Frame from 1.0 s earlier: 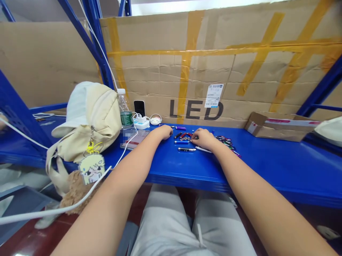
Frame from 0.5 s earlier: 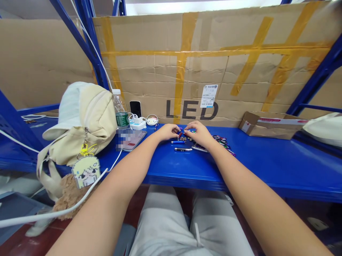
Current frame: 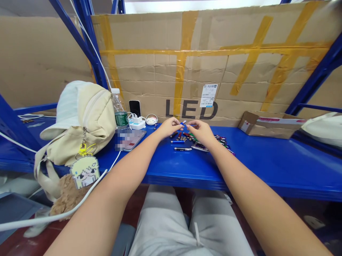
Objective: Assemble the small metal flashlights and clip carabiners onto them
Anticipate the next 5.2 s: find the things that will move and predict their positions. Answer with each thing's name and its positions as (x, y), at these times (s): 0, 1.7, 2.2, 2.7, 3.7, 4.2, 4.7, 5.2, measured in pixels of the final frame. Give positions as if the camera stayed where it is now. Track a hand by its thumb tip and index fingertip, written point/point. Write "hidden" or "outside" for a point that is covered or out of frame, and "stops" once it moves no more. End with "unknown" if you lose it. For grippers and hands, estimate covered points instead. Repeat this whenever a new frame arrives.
small blue metal flashlight: (182, 124) (181, 129) (172, 127) (173, 127) (177, 128) stops
left hand: (182, 126)/(180, 124) (181, 133)/(182, 132) (176, 131)/(176, 129) (173, 127)/(173, 128) (179, 133)/(181, 131) (179, 132)/(180, 131) (177, 133)/(178, 132) (179, 134)/(181, 132)
right hand: (187, 126)/(187, 126) (185, 130)/(182, 127) (138, 130)/(137, 125) (166, 123)/(164, 120) (179, 127)/(179, 127) (182, 128)/(180, 125) (184, 140)/(184, 141) (180, 127)/(179, 127)

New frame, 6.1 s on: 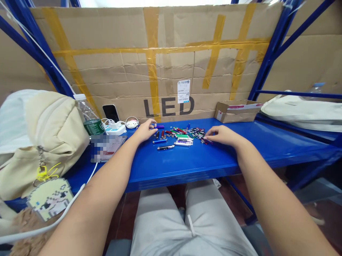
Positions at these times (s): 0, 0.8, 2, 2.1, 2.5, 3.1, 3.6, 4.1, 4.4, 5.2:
small blue metal flashlight: (153, 127) (163, 125) (169, 130) (169, 129) (170, 127) (171, 128) (169, 129) (170, 131) (171, 130) hidden
left hand: (157, 130)/(157, 124) (164, 128)/(166, 125) (169, 132)/(172, 131) (169, 131)/(172, 131) (170, 130)/(172, 129) (171, 129)/(173, 128) (169, 129)/(170, 130) (169, 132)/(171, 131) (171, 132)/(169, 132) (154, 129)/(157, 127)
right hand: (204, 136)/(205, 138) (169, 121)/(169, 123) (171, 130)/(173, 134) (170, 130)/(174, 134) (170, 125)/(174, 132) (172, 122)/(174, 133) (173, 129)/(172, 131) (172, 131)/(172, 135) (171, 129)/(174, 136) (179, 132)/(181, 137)

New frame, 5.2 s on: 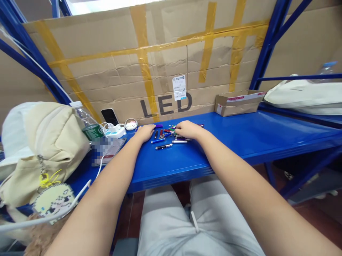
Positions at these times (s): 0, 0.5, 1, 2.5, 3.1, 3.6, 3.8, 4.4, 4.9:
left hand: (152, 129)/(155, 127) (151, 130)/(155, 126) (153, 129)/(157, 124) (160, 128)/(161, 126) (166, 126)/(167, 124) stops
right hand: (176, 130)/(179, 135) (168, 132)/(169, 134) (170, 131)/(167, 132) (166, 123)/(165, 123) (167, 123)/(165, 122) (173, 127)/(170, 128) (172, 134)/(171, 133) (170, 135)/(172, 134) (167, 122)/(167, 122)

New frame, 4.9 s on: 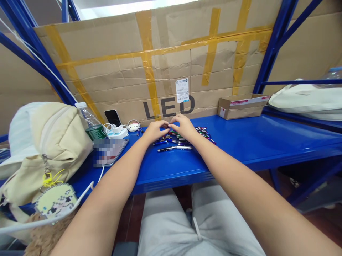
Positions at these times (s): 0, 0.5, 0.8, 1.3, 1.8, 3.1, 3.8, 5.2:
right hand: (170, 124)/(170, 124) (171, 121)/(169, 122) (172, 134)/(171, 132) (171, 126)/(171, 126) (170, 124)/(169, 125) (188, 130)/(187, 129) (182, 121)/(182, 122) (174, 126)/(174, 126)

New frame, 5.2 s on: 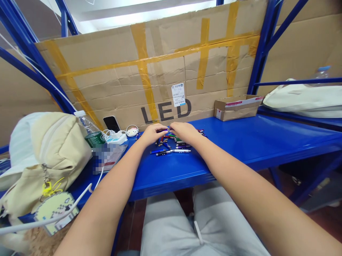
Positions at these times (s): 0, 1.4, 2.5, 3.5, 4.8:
small blue metal flashlight: (167, 130) (168, 132) (166, 136) (174, 129) hidden
left hand: (167, 132)/(168, 129) (169, 133)/(171, 131) (166, 140)/(168, 137) (153, 130)/(155, 126) (151, 138)/(155, 135)
right hand: (171, 130)/(171, 130) (170, 133)/(173, 135) (170, 138)/(171, 138) (181, 125)/(183, 129) (170, 138)/(171, 138)

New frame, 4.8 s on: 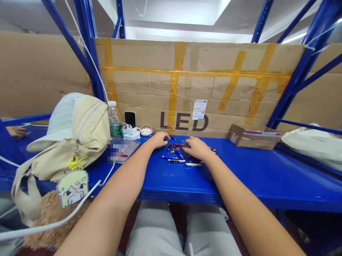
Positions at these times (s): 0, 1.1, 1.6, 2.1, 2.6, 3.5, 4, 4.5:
left hand: (165, 142)/(169, 140) (175, 145)/(178, 142) (171, 142)/(176, 140) (172, 141)/(174, 137) (174, 144)/(176, 135) (175, 145)/(180, 134) stops
right hand: (185, 147)/(186, 147) (179, 141)/(179, 138) (180, 144)/(177, 141) (178, 148)/(176, 148) (180, 141)/(179, 140) (180, 143)/(177, 141) (181, 148)/(179, 149) (178, 140)/(177, 139)

